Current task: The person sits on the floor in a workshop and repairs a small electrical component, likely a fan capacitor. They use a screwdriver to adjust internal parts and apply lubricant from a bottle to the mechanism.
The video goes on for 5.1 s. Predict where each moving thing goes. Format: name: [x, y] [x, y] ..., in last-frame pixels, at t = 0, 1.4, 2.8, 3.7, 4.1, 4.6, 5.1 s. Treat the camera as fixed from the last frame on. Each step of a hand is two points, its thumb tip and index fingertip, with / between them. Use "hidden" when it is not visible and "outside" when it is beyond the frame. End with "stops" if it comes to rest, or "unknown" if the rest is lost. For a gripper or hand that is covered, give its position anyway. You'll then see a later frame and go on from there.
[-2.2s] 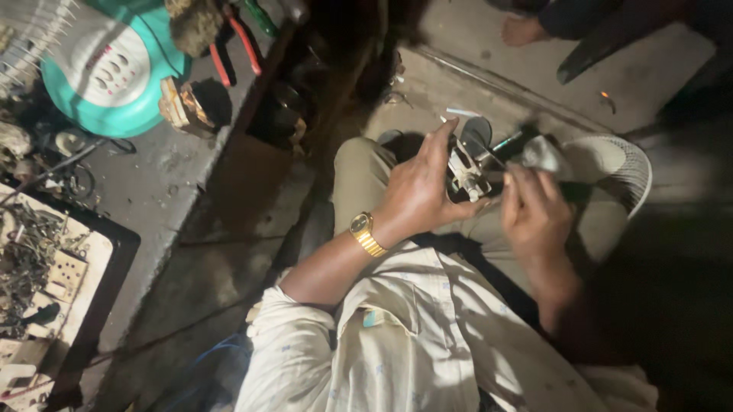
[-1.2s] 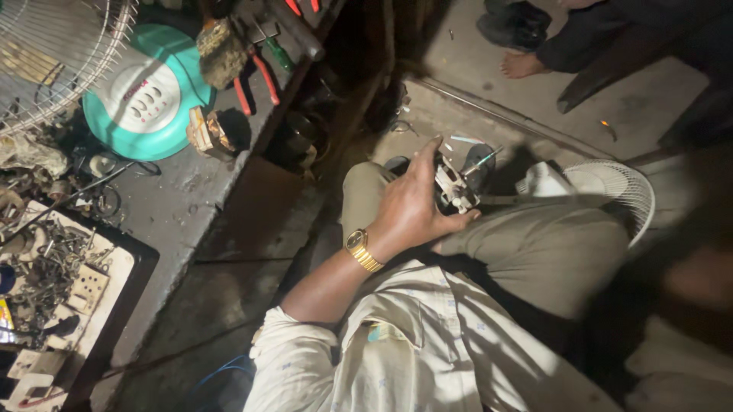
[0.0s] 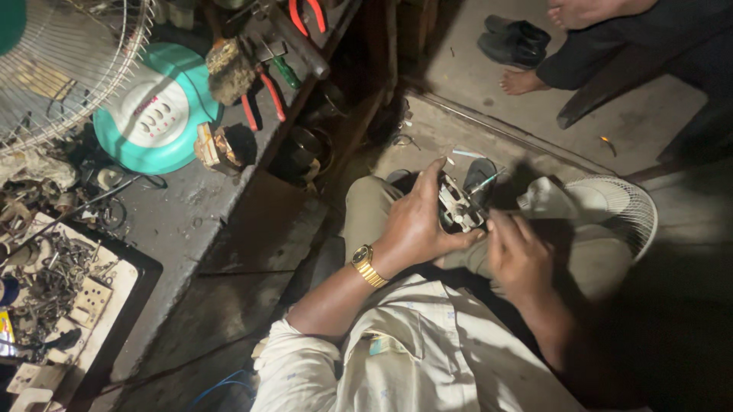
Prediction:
right hand: [497, 217]/[498, 204] [491, 218]/[491, 208] [483, 228]/[486, 218] [491, 238]/[488, 213] [488, 238]/[487, 212] [492, 232]/[487, 205] [488, 233]/[483, 206]

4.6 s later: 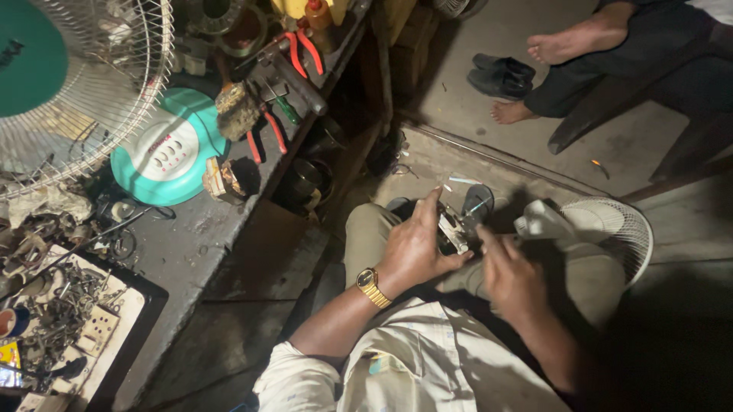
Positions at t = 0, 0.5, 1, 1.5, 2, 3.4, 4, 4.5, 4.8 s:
small metal fan motor with shaft: [454, 232] [454, 234] [454, 245] [453, 227] [450, 225] [466, 230] stops
flat metal file: [470, 224] [469, 226] [475, 233] [472, 214] [478, 208] [482, 228] [490, 215] [490, 211] [491, 209]
left hand: [467, 259]/[433, 185] [465, 258]/[435, 182] [459, 272]/[438, 193] [462, 257]/[433, 179] [465, 256]/[432, 180] [486, 257]/[452, 180] [487, 253]/[452, 175] [489, 255]/[450, 178] [483, 256]/[444, 176]
right hand: [488, 248]/[481, 222] [483, 249]/[478, 223] [486, 251]/[483, 229] [484, 245]/[480, 220] [488, 243]/[483, 221] [501, 253]/[499, 224] [507, 241]/[503, 215] stops

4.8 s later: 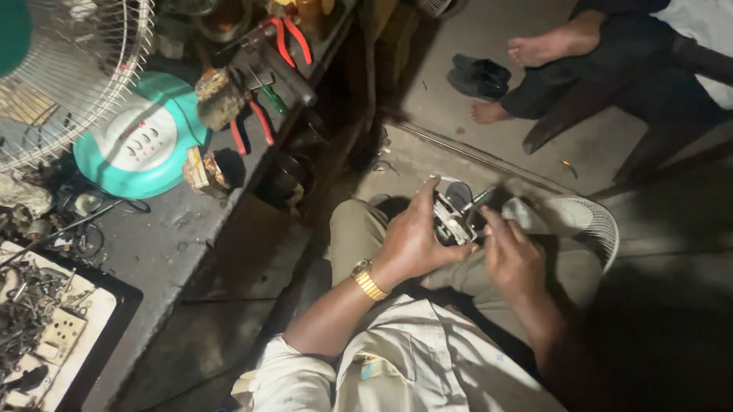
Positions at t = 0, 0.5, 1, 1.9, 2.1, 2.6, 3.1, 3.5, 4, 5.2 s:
small metal fan motor with shaft: [451, 222] [439, 221] [444, 221] [419, 210] [400, 216] [351, 225] [353, 238] [367, 232] [375, 229] [393, 229]
flat metal file: [475, 206] [471, 212] [473, 205] [430, 211] [421, 213] [380, 212] [373, 208] [378, 216] [389, 216] [459, 167]
left hand: [469, 253]/[430, 174] [462, 249]/[423, 176] [464, 248]/[423, 173] [441, 244]/[399, 173] [421, 245]/[374, 175] [375, 253]/[311, 188] [335, 236]/[320, 200] [367, 233]/[339, 188] [382, 250]/[340, 189] [403, 252]/[358, 187]
right hand: [488, 234]/[485, 213] [487, 234]/[483, 213] [484, 232]/[481, 210] [462, 215]/[454, 198] [436, 224]/[429, 208] [399, 224]/[387, 207] [378, 252]/[369, 207] [405, 255]/[387, 201] [404, 254]/[397, 208] [449, 206]/[446, 190]

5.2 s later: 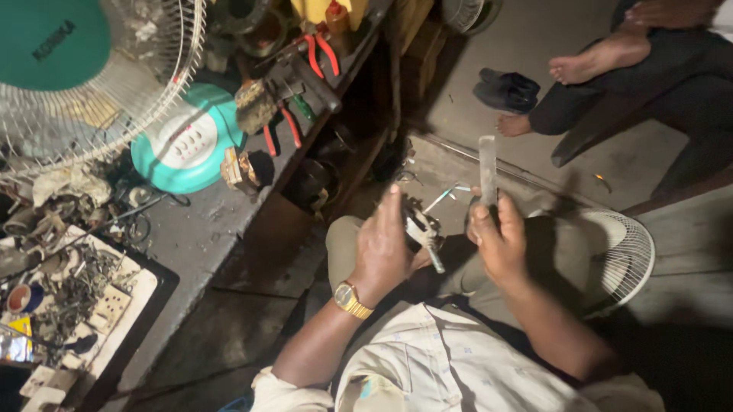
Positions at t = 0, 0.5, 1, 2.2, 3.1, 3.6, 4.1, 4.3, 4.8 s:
small metal fan motor with shaft: [420, 229] [433, 232] [437, 233] [414, 217] [420, 217] [425, 220] [422, 225] [422, 224] [429, 226]
flat metal file: [488, 172] [484, 162] [509, 163] [478, 214] [450, 220] [461, 205] [446, 221] [448, 224] [466, 215]
left hand: [430, 252]/[389, 187] [441, 258]/[404, 194] [440, 283]/[423, 193] [434, 238]/[410, 191] [440, 244]/[415, 191] [433, 238]/[423, 204] [422, 229]/[430, 217] [426, 228]/[426, 213] [449, 257]/[416, 196]
right hand: [476, 209]/[474, 194] [473, 192]/[469, 197] [492, 197]/[487, 198] [489, 234]/[493, 220] [470, 226]/[467, 215] [473, 224]/[469, 213] [472, 235]/[467, 221] [471, 242]/[464, 223] [479, 233]/[475, 219]

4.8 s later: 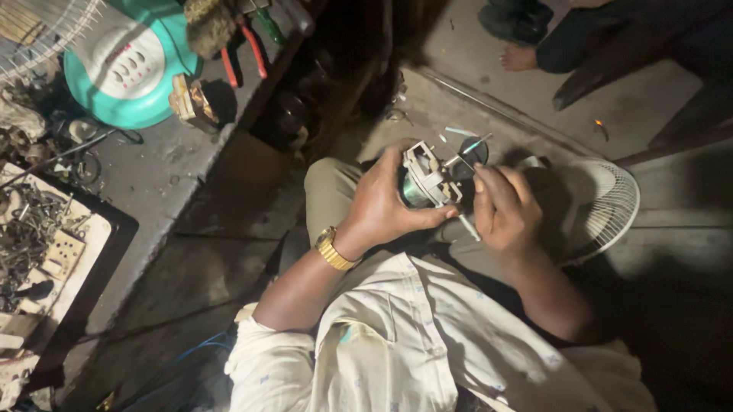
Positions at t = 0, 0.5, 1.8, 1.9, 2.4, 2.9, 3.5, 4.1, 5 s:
small metal fan motor with shaft: [427, 179] [425, 174] [481, 198] [481, 200] [478, 208] [476, 208] [481, 204] [480, 201] [472, 195]
flat metal file: [470, 166] [479, 170] [508, 202] [509, 204] [497, 198] [508, 203] [517, 205] [520, 212] [498, 205]
left hand: [448, 213]/[414, 143] [450, 212]/[411, 140] [493, 232]/[473, 163] [494, 233]/[476, 166] [489, 241]/[473, 176] [489, 241]/[473, 175] [494, 241]/[479, 171] [495, 242]/[475, 170] [484, 232]/[474, 168]
right hand: [481, 187]/[479, 171] [483, 189]/[480, 174] [521, 235]/[523, 211] [522, 237]/[526, 212] [511, 236]/[516, 213] [521, 235]/[523, 212] [526, 234]/[526, 210] [535, 243]/[532, 222] [521, 234]/[523, 206]

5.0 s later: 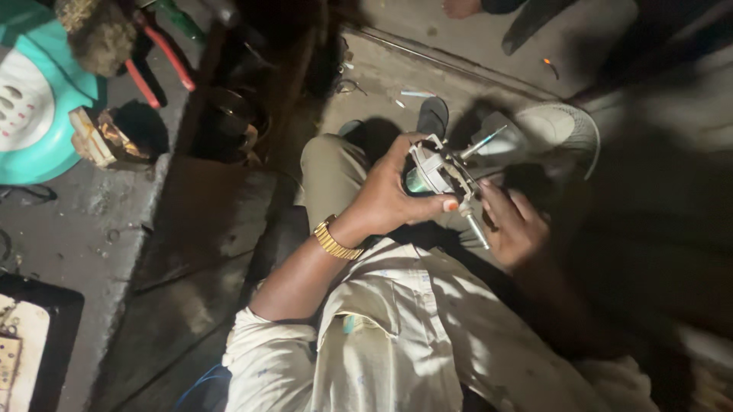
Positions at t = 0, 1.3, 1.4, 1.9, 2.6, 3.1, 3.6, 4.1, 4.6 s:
small metal fan motor with shaft: [436, 169] [446, 185] [448, 181] [446, 178] [434, 174] [433, 178] [436, 180] [441, 177] [445, 181]
flat metal file: [465, 174] [481, 168] [473, 166] [482, 164] [458, 171] [452, 165] [463, 156] [529, 88] [540, 95]
left hand: [454, 207]/[433, 140] [460, 224]/[431, 144] [462, 220]/[432, 138] [462, 220]/[430, 138] [451, 206]/[430, 140] [436, 181]/[437, 162] [429, 181]/[446, 182] [460, 213]/[420, 130] [466, 229]/[428, 134]
right hand: [492, 200]/[490, 171] [497, 193]/[493, 170] [497, 196]/[492, 176] [499, 196]/[494, 173] [487, 193]/[486, 167] [488, 191]/[482, 166] [489, 183]/[484, 165] [515, 143]/[517, 125] [502, 138]/[502, 130]

